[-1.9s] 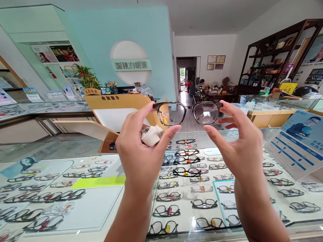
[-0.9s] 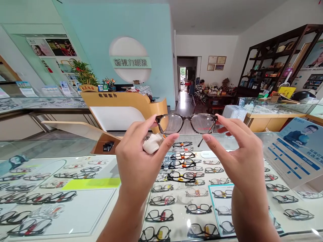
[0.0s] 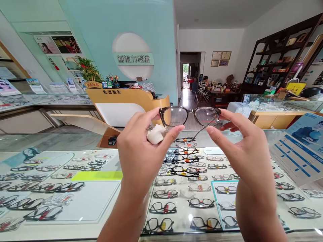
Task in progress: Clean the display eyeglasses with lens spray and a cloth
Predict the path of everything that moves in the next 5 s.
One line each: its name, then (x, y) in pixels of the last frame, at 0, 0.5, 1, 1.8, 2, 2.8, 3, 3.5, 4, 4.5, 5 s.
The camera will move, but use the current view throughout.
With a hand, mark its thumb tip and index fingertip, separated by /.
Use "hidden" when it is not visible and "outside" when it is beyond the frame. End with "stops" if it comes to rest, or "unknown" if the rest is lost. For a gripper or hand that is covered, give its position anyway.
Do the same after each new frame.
dark tortoiseshell eyeglasses: (190, 116) (188, 115) (189, 112) (188, 111) (192, 113) (192, 115) (193, 116) (193, 116) (199, 109) (198, 107) (197, 105)
beige cleaning cloth: (155, 134) (154, 134) (159, 131) (156, 133) (159, 134) (158, 135) (159, 135) (155, 135) (165, 130) (182, 139) (154, 130)
left hand: (182, 125)/(167, 112) (180, 125)/(164, 108) (181, 125)/(161, 106) (183, 125)/(156, 102) (185, 125)/(159, 103) (190, 130)/(156, 98) (190, 125)/(164, 102) (189, 128)/(163, 106) (177, 113)/(179, 112) (188, 112)/(196, 127) (165, 122)/(157, 133)
right hand: (209, 128)/(214, 114) (207, 128)/(211, 111) (210, 127)/(218, 101) (221, 121)/(225, 103) (230, 112)/(227, 105) (228, 110)/(222, 110) (229, 110)/(222, 109) (229, 109)/(223, 112) (206, 120)/(204, 113) (197, 127)/(196, 123) (200, 124)/(198, 122)

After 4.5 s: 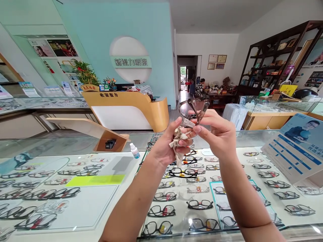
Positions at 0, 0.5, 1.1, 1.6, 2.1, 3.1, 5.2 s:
dark tortoiseshell eyeglasses: (193, 110) (193, 104) (160, 144) (161, 139) stops
beige cleaning cloth: (179, 140) (151, 132) (118, 159) (117, 158) (119, 159) (133, 161) (144, 163)
reddish-brown round eyeglasses: hidden hidden hidden hidden hidden (136, 152) (142, 174)
left hand: (184, 114)/(192, 128) (162, 124)/(154, 135) (110, 147)/(116, 158) (109, 146)/(117, 157) (110, 146)/(118, 157) (137, 149)/(136, 154) (139, 170)/(143, 171)
right hand: (193, 128)/(192, 125) (195, 125)/(194, 124) (161, 152)/(162, 152) (158, 156)/(160, 156) (157, 146)/(159, 146) (135, 156)/(133, 156) unknown

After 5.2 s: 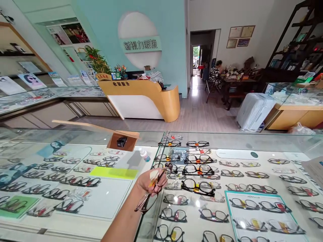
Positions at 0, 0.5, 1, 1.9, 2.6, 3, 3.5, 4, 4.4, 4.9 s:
beige cleaning cloth: (154, 176) (155, 178) (170, 175) (174, 178) (182, 193) (190, 202) (189, 200) (164, 160) (142, 151) (143, 150)
reddish-brown round eyeglasses: (153, 190) (154, 195) (184, 175) (203, 193) (217, 180) (216, 179) (221, 181) (250, 181) stops
left hand: (149, 188)/(154, 184) (151, 192)/(154, 189) (181, 184)/(180, 174) (186, 189)/(181, 184) (192, 187)/(193, 178) (201, 196)/(206, 194) (202, 197)/(203, 190) (175, 158)/(160, 142) (152, 147)/(140, 143) (155, 145)/(142, 144)

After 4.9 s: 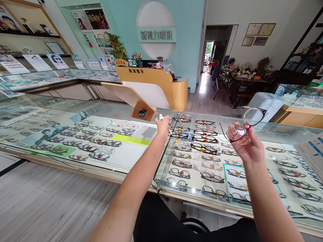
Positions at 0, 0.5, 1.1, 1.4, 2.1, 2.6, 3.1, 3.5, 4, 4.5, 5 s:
beige cleaning cloth: (161, 118) (160, 114) (188, 133) (189, 131) (190, 132) (190, 135) (190, 140) (190, 143) (195, 142) (192, 129) (153, 117)
reddish-brown round eyeglasses: (245, 124) (244, 124) (227, 127) (225, 128) (222, 128) (220, 130) (219, 131) (214, 135) (213, 136) (220, 131) (222, 131)
small white lens spray bottle: (163, 115) (163, 111) (192, 118) (191, 121) (196, 122) (196, 127) (196, 132) (193, 135) (199, 137) (198, 132) (155, 114)
left hand: (171, 114)/(160, 114) (171, 111)/(167, 111) (192, 115)/(193, 117) (186, 110)/(191, 118) (199, 123)/(199, 119) (200, 126)/(199, 128) (194, 124)/(199, 137) (192, 121)/(195, 142) (203, 127)/(201, 143) (202, 129)/(198, 136) (158, 117)/(157, 115)
right hand: (249, 127)/(246, 129) (247, 127)/(244, 129) (228, 129)/(228, 132) (226, 130)/(226, 133) (223, 130)/(223, 134) (221, 131)/(222, 134) (220, 132)/(220, 136) (213, 138)/(214, 140) (212, 137)/(213, 140) (221, 131)/(220, 135) (223, 130)/(222, 132)

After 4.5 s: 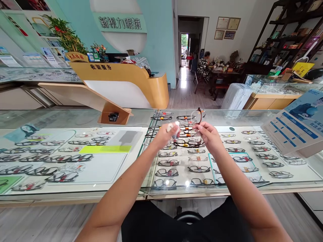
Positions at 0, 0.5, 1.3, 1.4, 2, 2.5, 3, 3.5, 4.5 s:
beige cleaning cloth: (170, 128) (126, 119) (123, 111) (129, 110) (187, 134) (185, 133) (187, 133) (187, 135) (189, 138)
small white lens spray bottle: (175, 130) (129, 116) (131, 118) (131, 118) (134, 121) stops
left hand: (179, 126)/(178, 134) (133, 119)/(131, 117) (124, 110)/(119, 106) (130, 110)/(125, 107) (187, 132)/(183, 129) (189, 135)/(189, 129) (193, 139)/(190, 133) (196, 140)/(188, 131) (196, 140)/(194, 136)
right hand: (198, 125)/(199, 129) (201, 123)/(201, 126) (202, 123)/(203, 127) (202, 123)/(203, 127) (198, 133)/(198, 135) (202, 126)/(202, 129) (198, 127)/(199, 129) stops

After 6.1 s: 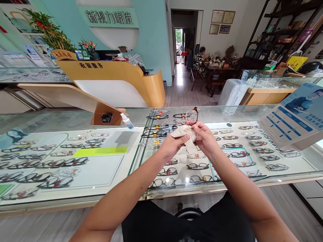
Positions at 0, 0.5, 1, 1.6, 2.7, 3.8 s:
beige cleaning cloth: (186, 136) (184, 137) (181, 137) (184, 136) (183, 135) (175, 129)
reddish-brown round eyeglasses: (192, 124) (191, 125) (188, 127) (190, 124) (190, 125) (185, 127)
left hand: (192, 136)/(190, 130) (197, 142)/(192, 133) (184, 128)/(185, 129) (193, 137)/(191, 129) (184, 128)/(188, 130) (182, 129)/(182, 124)
right hand: (193, 126)/(195, 130) (192, 126)/(193, 131) (187, 130)/(188, 134) (192, 126)/(192, 130) (191, 127)/(191, 131) (189, 129)/(192, 136)

